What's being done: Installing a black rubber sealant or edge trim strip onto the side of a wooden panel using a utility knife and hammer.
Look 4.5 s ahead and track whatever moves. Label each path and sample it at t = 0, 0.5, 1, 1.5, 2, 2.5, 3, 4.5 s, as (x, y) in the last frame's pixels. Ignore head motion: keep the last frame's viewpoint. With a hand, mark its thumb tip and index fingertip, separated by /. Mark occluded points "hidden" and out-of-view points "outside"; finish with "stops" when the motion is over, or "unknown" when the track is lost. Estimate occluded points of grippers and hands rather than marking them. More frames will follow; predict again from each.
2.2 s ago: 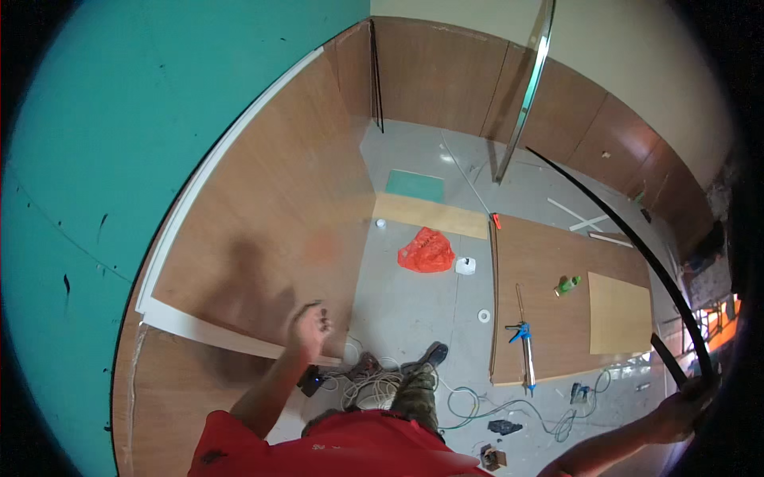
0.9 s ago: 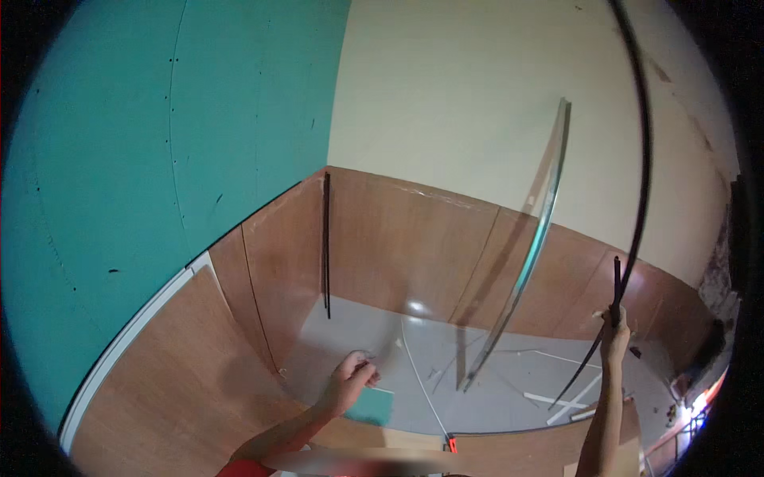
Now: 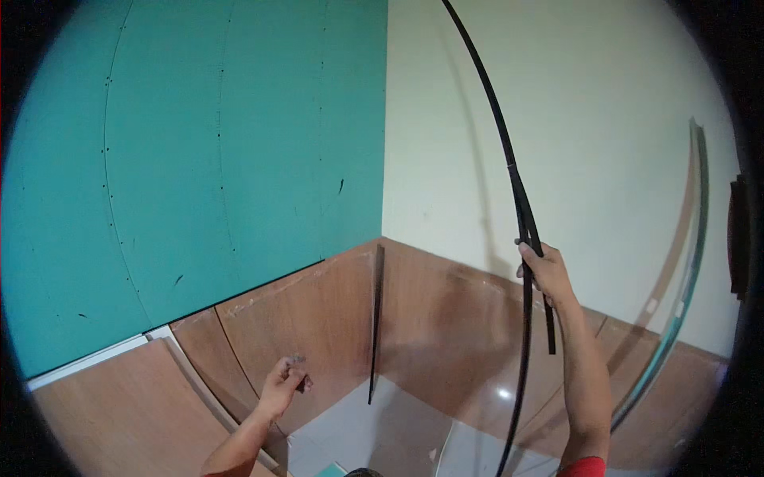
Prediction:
long black trim strip: (521, 215) (494, 237) (500, 227) (467, 234) (474, 235) stops
short black trim strip: (538, 256) (504, 229) (506, 225) (467, 211) (367, 266) (354, 258) (359, 256) (361, 262)
left hand: (300, 372)/(303, 363) (319, 333)/(320, 330) (348, 323)/(349, 321) (366, 299)/(362, 297) (352, 279)/(350, 272) (338, 267)/(339, 261) (339, 266)/(340, 262) (350, 295)/(347, 290)
right hand: (522, 247)/(518, 256) (479, 189)/(484, 195) (487, 200)/(486, 192) (451, 216)/(460, 204) (365, 274)/(359, 269) (374, 248)/(375, 255) (376, 248)/(374, 254) (371, 239)/(371, 237)

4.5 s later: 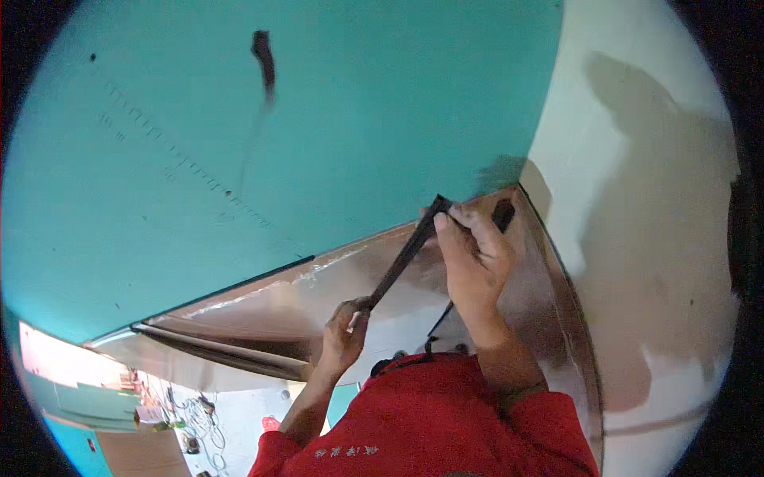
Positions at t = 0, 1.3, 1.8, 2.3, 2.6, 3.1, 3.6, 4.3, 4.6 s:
short black trim strip: (400, 261) (422, 262) (423, 233) (425, 211) (421, 211) (423, 211) (396, 229) (391, 239) (383, 232)
left hand: (365, 314)/(363, 301) (398, 304)/(398, 299) (383, 261)/(387, 249) (373, 241)/(377, 229) (372, 239)/(376, 225) (374, 236)/(381, 223) (346, 257)/(350, 245) (340, 270)/(346, 256) (343, 255)/(349, 245)
right hand: (437, 221)/(441, 209) (472, 205)/(471, 203) (500, 190)/(485, 197) (485, 201)/(492, 197) (477, 220)/(483, 200) (477, 219)/(482, 201) (475, 224)/(479, 217) (474, 203)/(467, 217) (479, 196)/(472, 212)

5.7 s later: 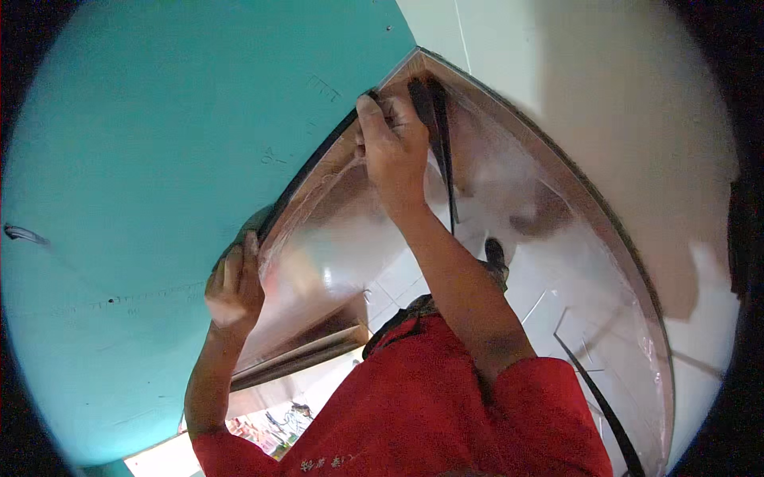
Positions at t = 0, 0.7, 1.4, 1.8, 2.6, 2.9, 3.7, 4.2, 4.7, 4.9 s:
short black trim strip: (297, 181) (285, 200) (281, 201) (288, 193) (279, 200) (216, 136) stops
left hand: (247, 255)/(249, 232) (238, 287)/(226, 278) (246, 264)/(239, 275) (254, 257)/(242, 266) (272, 286)/(258, 268) (366, 352)/(354, 347) (463, 414)/(464, 413) (458, 425)/(459, 425) (463, 420)/(467, 422) (455, 423)/(461, 424)
right hand: (364, 101)/(364, 114) (327, 148)/(379, 115) (283, 195)/(296, 213) (288, 190)/(295, 214) (329, 169)/(334, 168) (326, 198)/(335, 200) (342, 413)/(347, 409) (384, 381)/(383, 377) (433, 382)/(440, 380) (439, 392)/(445, 386)

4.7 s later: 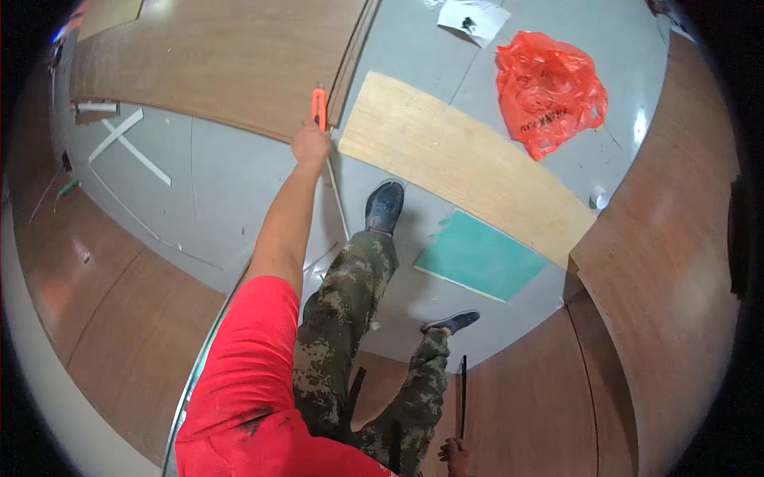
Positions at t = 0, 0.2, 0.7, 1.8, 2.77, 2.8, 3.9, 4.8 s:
orange utility knife: (319, 110) (342, 132) outside outside outside outside outside outside
medium-length black trim strip: (463, 399) (463, 399) (463, 399) (463, 399) (463, 399) (463, 399) (463, 399) outside
left hand: (326, 132)/(312, 125) (341, 158)/(324, 151) outside outside outside outside outside outside
right hand: (453, 444)/(446, 446) (443, 429)/(437, 426) outside outside outside outside outside outside

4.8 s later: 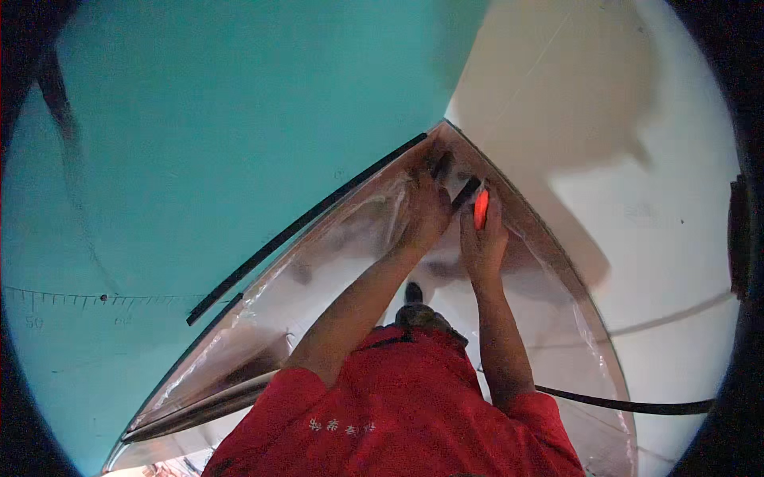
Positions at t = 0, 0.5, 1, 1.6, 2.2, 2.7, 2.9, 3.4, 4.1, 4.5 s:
short black trim strip: (304, 219) (304, 219) (296, 200) (280, 200) (335, 208) (341, 207) (339, 209) (344, 195) (359, 205) (377, 189)
orange utility knife: (481, 212) (458, 225) (407, 181) (402, 183) (432, 175) (433, 169) (431, 169) (436, 157) (453, 165) (472, 152)
medium-length black trim strip: (454, 205) (434, 235) stops
left hand: (438, 185)/(427, 160) (392, 255)/(395, 226) (255, 267)/(270, 224) (177, 297)/(195, 260) (272, 284)/(283, 256) (282, 280)/(292, 255) (282, 283)/(292, 257) (281, 266)/(289, 247) (358, 266)/(346, 245) (380, 253)/(370, 245)
right hand: (464, 210)/(491, 186) (450, 209)/(452, 201) (395, 150)/(391, 158) (391, 153)/(381, 168) (424, 148)/(419, 155) (429, 139)/(422, 146) (428, 139)/(421, 146) (418, 138)/(432, 137) (449, 130)/(442, 136) (461, 133)/(465, 119)

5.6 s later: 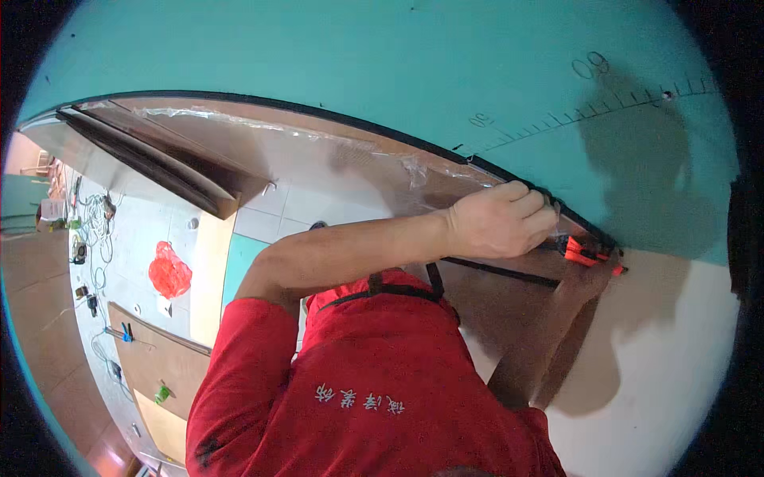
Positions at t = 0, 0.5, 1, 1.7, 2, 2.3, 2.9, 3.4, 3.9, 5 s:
short black trim strip: (549, 199) (549, 202) (561, 206) (567, 213) (564, 210) (581, 210) (575, 239) (576, 236) (574, 229) (570, 223)
orange utility knife: (590, 255) (589, 257) (602, 270) (615, 285) (598, 284) (605, 307) (589, 326) (601, 317) (595, 311) (603, 305)
left hand: (527, 236)/(535, 218) (531, 241)/(530, 232) (532, 238)/(547, 213) (525, 231)/(537, 214) (523, 232)/(544, 210) (536, 236)/(541, 220) (532, 252)/(539, 240) (530, 250)/(557, 225) (527, 237)/(543, 216) (522, 190)/(517, 212)
right hand: (613, 258)/(611, 243) (616, 261)/(613, 249) (586, 260)/(610, 261) (631, 283)/(632, 276) (596, 266)/(613, 267) (636, 301)/(632, 289) (621, 318)/(609, 320) (634, 310)/(609, 282) (628, 305)/(619, 288) (635, 308)/(630, 290)

